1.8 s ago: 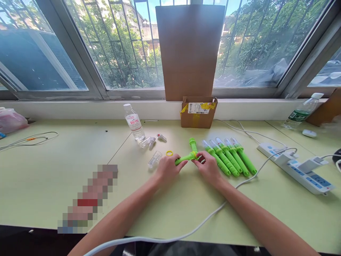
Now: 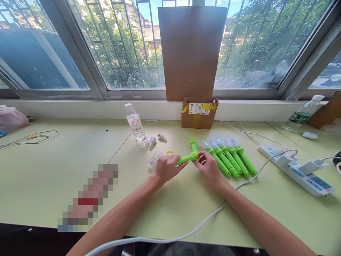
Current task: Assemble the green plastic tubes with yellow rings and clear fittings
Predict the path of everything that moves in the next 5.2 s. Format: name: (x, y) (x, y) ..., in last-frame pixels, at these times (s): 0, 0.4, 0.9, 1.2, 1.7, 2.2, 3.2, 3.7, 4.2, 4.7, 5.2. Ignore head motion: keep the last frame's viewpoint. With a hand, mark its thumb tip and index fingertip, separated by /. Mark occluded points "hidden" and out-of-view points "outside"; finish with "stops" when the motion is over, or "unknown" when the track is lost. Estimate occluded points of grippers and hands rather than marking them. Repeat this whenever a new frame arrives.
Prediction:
left hand: (186, 162)/(178, 162) (185, 162)/(178, 162) (186, 160)/(178, 163) (184, 161)/(182, 157) (185, 162)/(181, 159) (185, 161)/(181, 159) (182, 159)/(180, 158) (184, 161)/(179, 159) (185, 162)/(180, 160) stops

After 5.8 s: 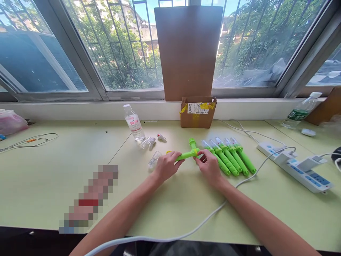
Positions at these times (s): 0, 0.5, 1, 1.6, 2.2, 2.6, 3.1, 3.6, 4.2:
left hand: (183, 159)/(181, 157) (183, 160)/(180, 158) (184, 159)/(181, 160) (184, 156)/(181, 161) (184, 160)/(181, 157) (185, 161)/(180, 159) (185, 158)/(181, 163) (183, 154)/(182, 164) (184, 160)/(181, 158)

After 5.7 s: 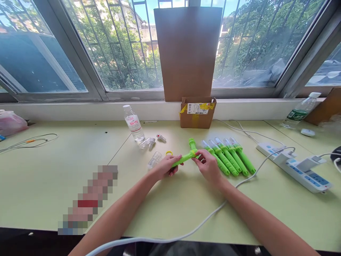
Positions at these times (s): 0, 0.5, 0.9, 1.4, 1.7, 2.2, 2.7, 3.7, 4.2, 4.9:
green plastic tube with yellow ring: (184, 159) (185, 157) (184, 160) (184, 160) (184, 160) (184, 157) (178, 144) (166, 143) (163, 143) (162, 142)
small translucent cone fitting: (161, 139) (161, 139) (161, 139) (161, 139) (161, 139) (161, 139) (161, 139) (161, 139) (161, 139) (171, 139)
left hand: (182, 154)/(182, 165) (186, 159)/(180, 162) (184, 156)/(182, 167) (183, 157)/(182, 169) (184, 156)/(182, 169) (183, 153)/(182, 166) (177, 149)/(174, 155) (170, 147)/(167, 148) (165, 147)/(162, 145) (164, 147)/(161, 145)
right hand: (194, 157)/(195, 156) (194, 157)/(195, 156) (192, 159)/(194, 157) (192, 159)/(194, 157) (192, 158)/(195, 157) (195, 157)/(195, 159) (195, 158)/(193, 160) (185, 155)/(186, 157) (166, 151)/(166, 150) (161, 147)/(160, 144)

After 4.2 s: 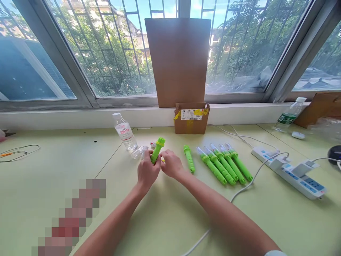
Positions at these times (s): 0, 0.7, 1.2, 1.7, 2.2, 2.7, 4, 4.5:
green plastic tube with yellow ring: (156, 151) (156, 151) (161, 153) (174, 159) (177, 166) (178, 170) (162, 163) hidden
small translucent cone fitting: (152, 146) (164, 147) (171, 148) (194, 155) (193, 162) (192, 165) (164, 146) hidden
left hand: (159, 156)/(155, 154) (158, 156)/(154, 154) (162, 159)/(160, 157) (170, 165)/(170, 161) (176, 171)/(175, 167) (180, 174)/(176, 175) (164, 165)/(164, 167) unknown
right hand: (160, 160)/(160, 159) (155, 155)/(154, 152) (176, 151)/(174, 152) (200, 152)/(199, 152) (195, 157)/(193, 158) (192, 159)/(195, 161) (166, 172)/(163, 168) unknown

